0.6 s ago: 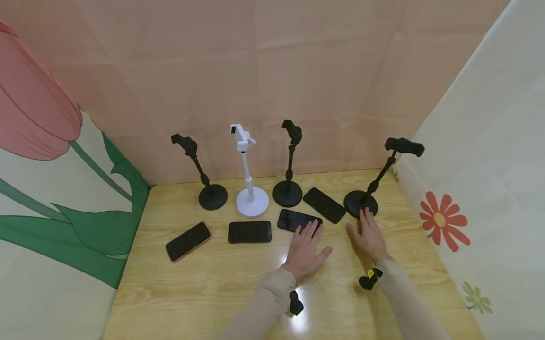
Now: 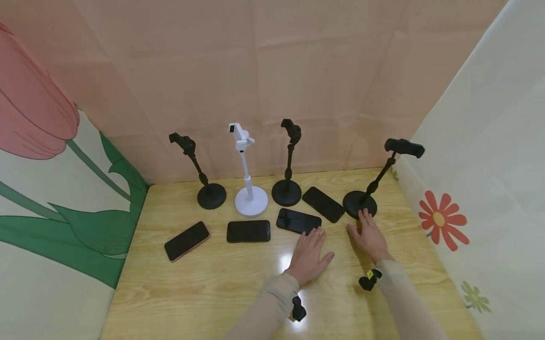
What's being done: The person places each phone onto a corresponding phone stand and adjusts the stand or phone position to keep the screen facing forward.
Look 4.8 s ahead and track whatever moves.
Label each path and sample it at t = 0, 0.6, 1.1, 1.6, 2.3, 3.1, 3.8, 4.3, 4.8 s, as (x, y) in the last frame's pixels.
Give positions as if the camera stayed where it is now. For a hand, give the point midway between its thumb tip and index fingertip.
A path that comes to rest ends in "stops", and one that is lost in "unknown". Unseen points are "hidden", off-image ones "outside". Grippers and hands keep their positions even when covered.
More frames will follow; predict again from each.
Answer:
black phone stand: (375, 185) (375, 190) (375, 196) (376, 202) (371, 212) (371, 217) stops
left hand: (342, 242) (349, 247) (353, 253) (357, 252) (367, 253) (370, 257) (368, 259) (367, 258) (357, 259)

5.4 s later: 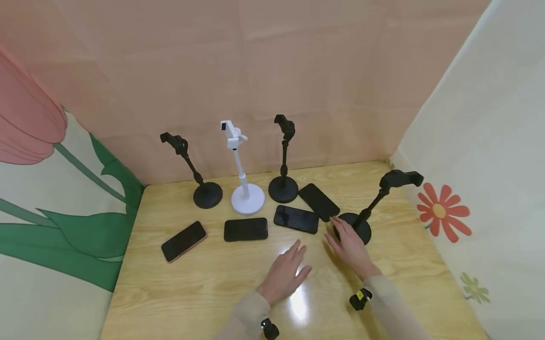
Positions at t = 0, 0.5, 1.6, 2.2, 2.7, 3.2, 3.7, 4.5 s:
black smartphone: (319, 202) (317, 201) (317, 200) (317, 199) (317, 199) (317, 198) (318, 189) (311, 205)
left hand: (321, 255) (294, 262) (273, 269) (271, 269) (272, 270) (273, 271) (275, 270) (274, 263)
right hand: (343, 226) (336, 209) (334, 202) (333, 202) (334, 202) (335, 202) (337, 194) (330, 209)

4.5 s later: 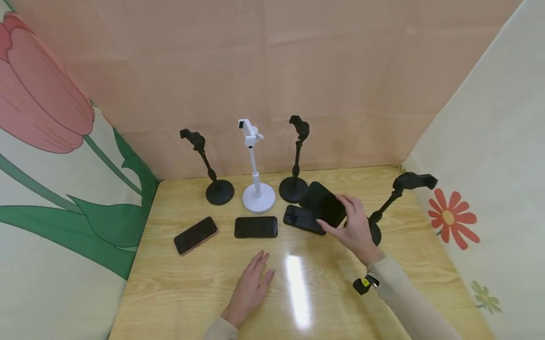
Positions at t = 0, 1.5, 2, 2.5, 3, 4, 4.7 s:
black smartphone: (324, 204) (301, 266) (296, 275) (294, 275) (292, 277) (295, 270) (299, 265)
left hand: (285, 260) (291, 258) (294, 261) (295, 263) (299, 270) (303, 274) (308, 270)
right hand: (342, 209) (322, 266) (316, 275) (314, 273) (313, 274) (321, 265) (328, 247)

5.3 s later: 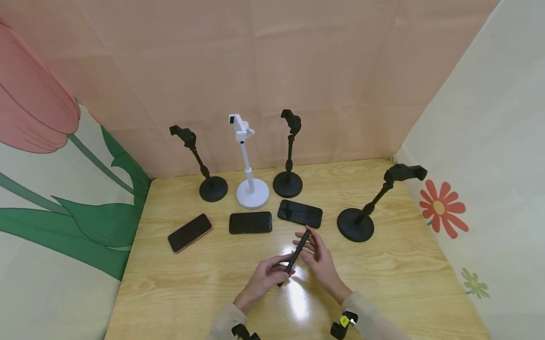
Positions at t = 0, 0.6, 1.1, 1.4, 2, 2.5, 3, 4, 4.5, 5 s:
black smartphone: (295, 256) (300, 258) (302, 258) (305, 257) (329, 247) (361, 228) (388, 215) (416, 182) (414, 178) (412, 175)
left hand: (305, 264) (310, 266) (313, 266) (316, 263) (328, 254) (340, 224) (357, 208) (409, 175) stops
right hand: (317, 237) (320, 236) (324, 235) (326, 236) (345, 232) (379, 213) (409, 199) (438, 162) (435, 155) (428, 150)

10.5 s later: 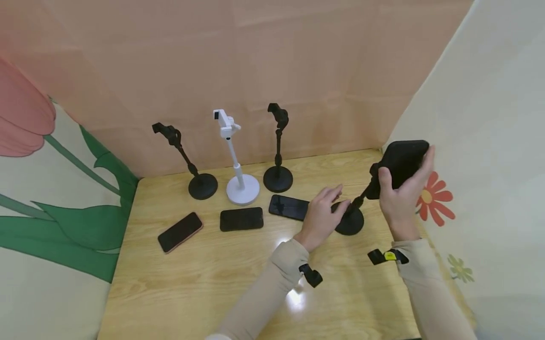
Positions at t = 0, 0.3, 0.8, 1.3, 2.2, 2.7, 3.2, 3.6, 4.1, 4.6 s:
glossy black smartphone: (290, 208) (290, 208) (290, 208) (290, 208) (287, 208) (290, 208) (300, 209) (307, 202) stops
left hand: (361, 193) (334, 205) (308, 224) (295, 236) (288, 248) (287, 238) (290, 204) (286, 192) (289, 192) (289, 196)
right hand: (420, 157) (403, 187) (360, 215) (329, 223) (312, 231) (312, 232) (317, 231) (317, 220) stops

